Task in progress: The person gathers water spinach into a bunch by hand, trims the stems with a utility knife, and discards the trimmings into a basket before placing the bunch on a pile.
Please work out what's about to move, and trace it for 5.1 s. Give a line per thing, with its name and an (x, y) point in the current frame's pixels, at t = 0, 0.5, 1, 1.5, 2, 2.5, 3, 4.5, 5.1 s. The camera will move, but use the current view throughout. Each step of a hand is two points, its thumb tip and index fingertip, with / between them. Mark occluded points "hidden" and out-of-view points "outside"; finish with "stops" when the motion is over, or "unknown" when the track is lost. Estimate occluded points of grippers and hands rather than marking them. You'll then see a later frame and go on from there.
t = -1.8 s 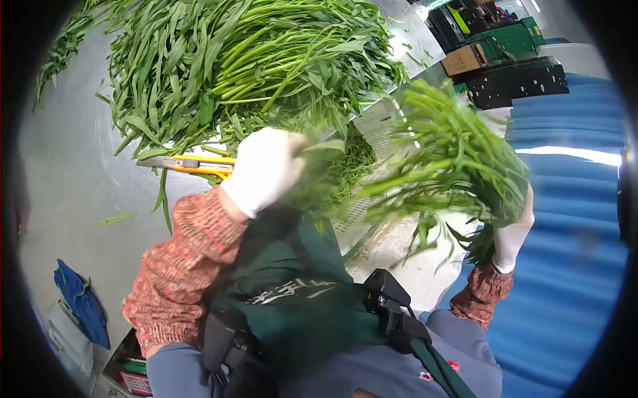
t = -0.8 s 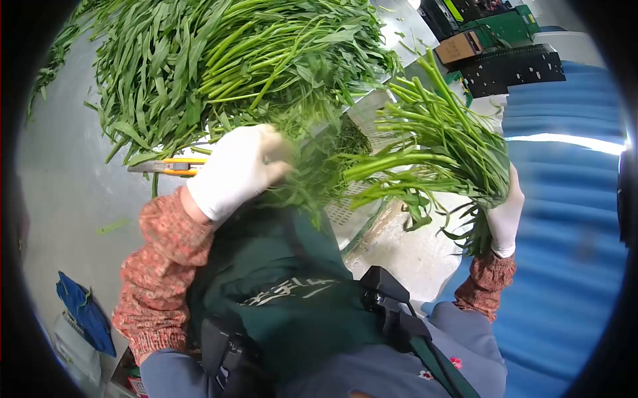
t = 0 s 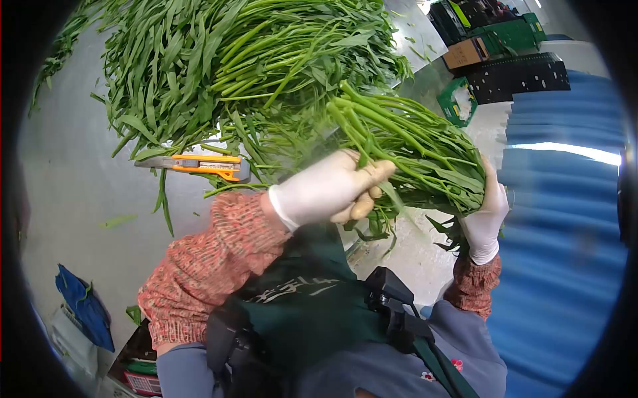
bunch of water spinach: (427, 164) (443, 161) (430, 174) (428, 166) (457, 162) (441, 165) (432, 169) (424, 171) (420, 186)
left hand: (383, 161)/(369, 192) (305, 218)/(308, 163) (334, 144)/(332, 169) (322, 184)/(324, 144) (268, 162)/(273, 155) (370, 163)/(365, 148) (368, 131)/(348, 108) (344, 200)/(343, 194) (376, 184)/(377, 170)
right hand: (459, 185)/(482, 153) (474, 186)/(500, 158) (464, 192)/(491, 158) (470, 191)/(497, 155) (487, 190)/(514, 163) (478, 188)/(505, 155) (476, 194)/(493, 160) (458, 190)/(487, 153) (446, 196)/(468, 152)

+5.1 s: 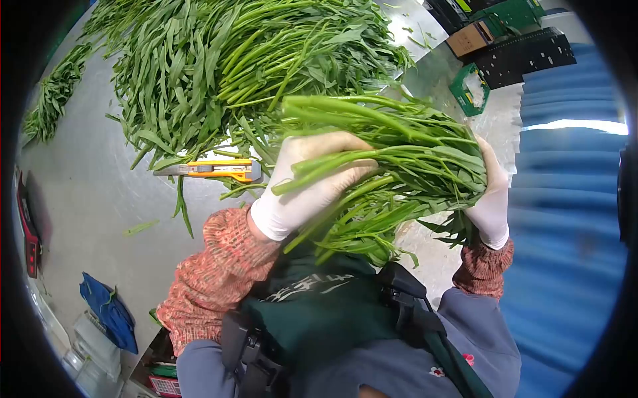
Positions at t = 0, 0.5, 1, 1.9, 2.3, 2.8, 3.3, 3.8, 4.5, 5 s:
bunch of water spinach: (414, 169) (407, 174) (406, 181) (430, 162) (425, 163) (424, 165) (464, 170) (442, 179) (426, 179) (426, 186)
left hand: (366, 170)/(368, 157) (348, 166)/(339, 159) (268, 143)/(266, 145) (386, 164)/(388, 158) (303, 168)/(304, 159) (329, 156)/(337, 148) (299, 155)/(306, 138) (371, 180)/(395, 130) (398, 158)/(390, 133) (403, 150)/(403, 157)
right hand: (445, 178)/(463, 132) (441, 183)/(458, 137) (456, 187)/(474, 144) (473, 178)/(488, 157) (475, 178)/(494, 160) (476, 184)/(490, 165) (504, 193)/(528, 187) (487, 192)/(508, 182) (471, 188)/(489, 175) (472, 191)/(487, 177)

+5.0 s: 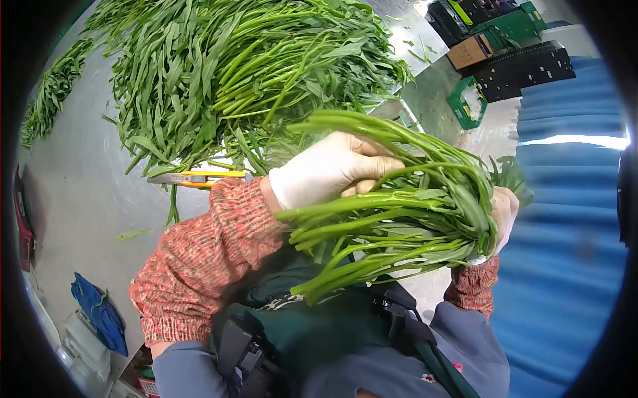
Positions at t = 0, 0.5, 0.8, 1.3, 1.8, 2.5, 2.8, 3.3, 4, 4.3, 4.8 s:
bunch of water spinach: (424, 204) (473, 187) (479, 197) (459, 193) (451, 182) (452, 174) (448, 177) (437, 174) (442, 163) (416, 195) (432, 219)
left hand: (400, 167)/(401, 174) (304, 169)/(303, 178) (330, 173)/(332, 147) (359, 155)/(363, 154) (354, 158)/(359, 152) (304, 154)/(305, 147) (350, 200)/(346, 196) (367, 212)/(381, 202) (383, 201)/(369, 177) (415, 188)/(401, 207) (378, 145)/(375, 155)
right hand: (470, 208)/(487, 195) (508, 212)/(535, 206) (520, 222)/(539, 209) (513, 214)/(531, 199) (491, 202)/(519, 183) (475, 192)/(485, 173) (468, 194)/(478, 174) (458, 194)/(470, 172) (457, 197)/(458, 180) (434, 226)/(443, 199) (445, 245)/(445, 229)

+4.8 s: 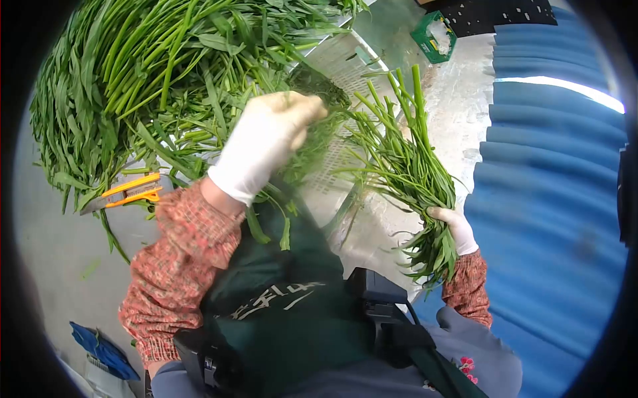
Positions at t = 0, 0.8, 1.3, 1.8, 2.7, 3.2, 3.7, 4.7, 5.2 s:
bunch of water spinach: (411, 177) (384, 188) (377, 194) (378, 198) (378, 200) (373, 201) (374, 197) (379, 202) (368, 214)
left hand: (316, 97)/(316, 110) (290, 77)/(295, 79) (272, 88)/(269, 97) (340, 172)/(333, 185) (344, 162)/(325, 173) (311, 179)/(298, 200) (266, 96)/(268, 103) (303, 128)/(286, 134) (352, 162)/(336, 152)
right hand: (431, 211)/(429, 188) (409, 230)/(403, 197) (405, 237)/(399, 201) (401, 244)/(395, 200) (405, 249)/(394, 209) (399, 248)/(388, 206) (401, 243)/(393, 205) (406, 249)/(402, 210) (408, 260)/(401, 216)

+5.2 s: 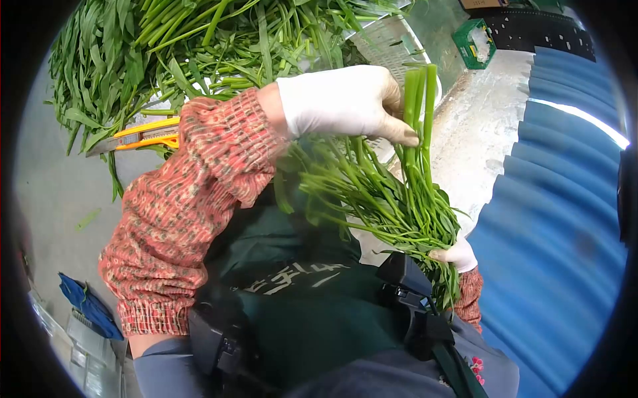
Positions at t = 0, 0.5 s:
bunch of water spinach: (404, 201) (416, 186)
left hand: (413, 142)/(393, 129) (339, 53)/(334, 44)
right hand: (429, 256)/(428, 210) (440, 244)/(430, 207)

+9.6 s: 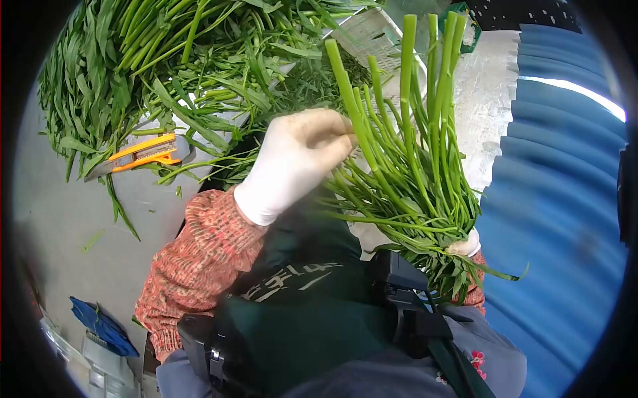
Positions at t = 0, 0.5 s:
left hand: (350, 146)/(356, 132) (359, 179)/(368, 168)

